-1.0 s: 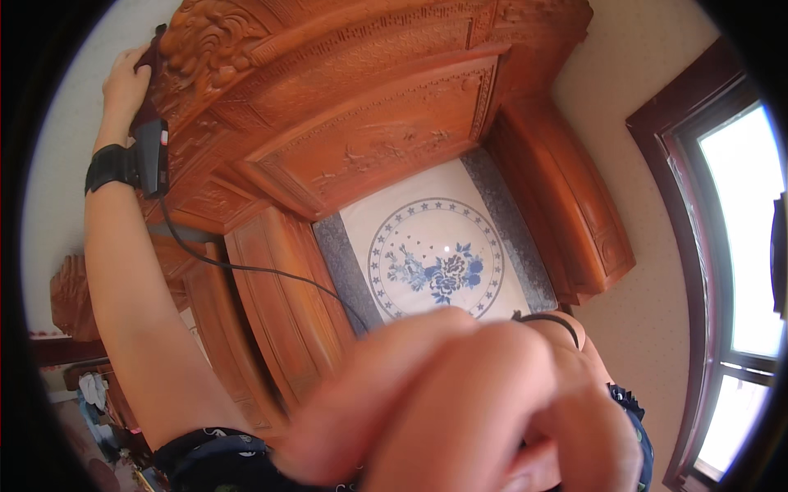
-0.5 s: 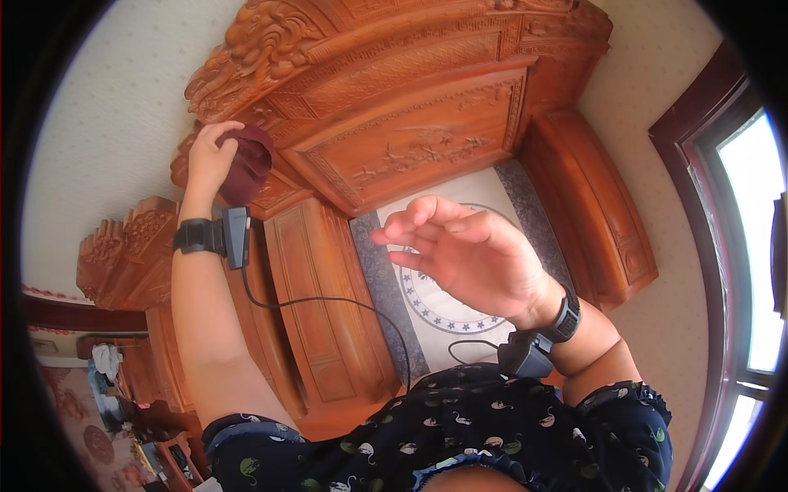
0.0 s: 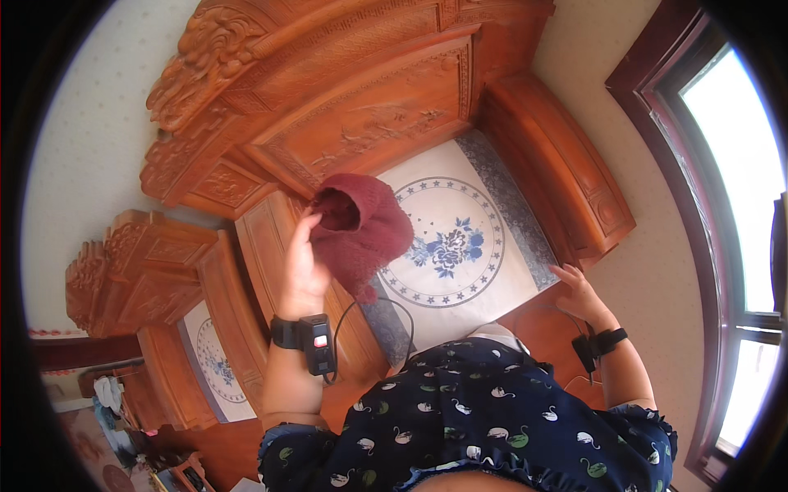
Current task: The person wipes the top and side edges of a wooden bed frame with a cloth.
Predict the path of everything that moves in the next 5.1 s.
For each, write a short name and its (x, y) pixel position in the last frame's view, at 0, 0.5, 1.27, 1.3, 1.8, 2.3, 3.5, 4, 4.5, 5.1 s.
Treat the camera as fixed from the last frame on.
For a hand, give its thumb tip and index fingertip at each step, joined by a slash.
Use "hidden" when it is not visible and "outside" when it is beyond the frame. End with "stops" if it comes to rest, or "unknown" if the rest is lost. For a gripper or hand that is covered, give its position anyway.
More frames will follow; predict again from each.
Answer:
maroon cleaning cloth: (361, 231) (414, 261) (311, 355) (309, 358) (164, 274) (120, 171) (143, 167) (142, 178) (151, 149) (159, 134)
left hand: (313, 212)/(326, 195) (389, 230)/(401, 211) (278, 370)/(270, 341) (273, 374)/(266, 346) (136, 278)/(132, 272) (122, 169)/(108, 172) (141, 179)/(137, 169) (136, 177)/(131, 174) (141, 154)/(138, 153) (160, 135)/(155, 127)
right hand: (559, 294)/(551, 263) (425, 240)/(430, 232) outside outside outside (107, 356)/(115, 335) (294, 185)/(293, 189) (308, 188)/(306, 192) (302, 198)/(296, 199) (326, 194)/(318, 195)

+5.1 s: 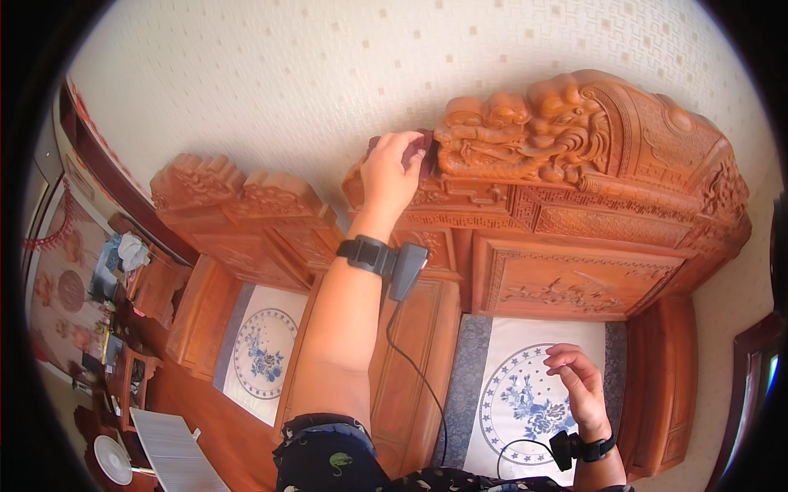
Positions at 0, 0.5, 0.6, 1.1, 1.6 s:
maroon cleaning cloth: (416, 149) (360, 131) (403, 140) (420, 139) (402, 176)
left hand: (417, 151)/(416, 137) (351, 119)/(347, 114) (392, 126)/(382, 117) (428, 146)/(407, 124) (404, 173)/(385, 149)
right hand: (560, 371)/(553, 367) (571, 375)/(566, 372) (573, 376)/(567, 372) (553, 375)/(548, 371) (549, 400)/(544, 395)

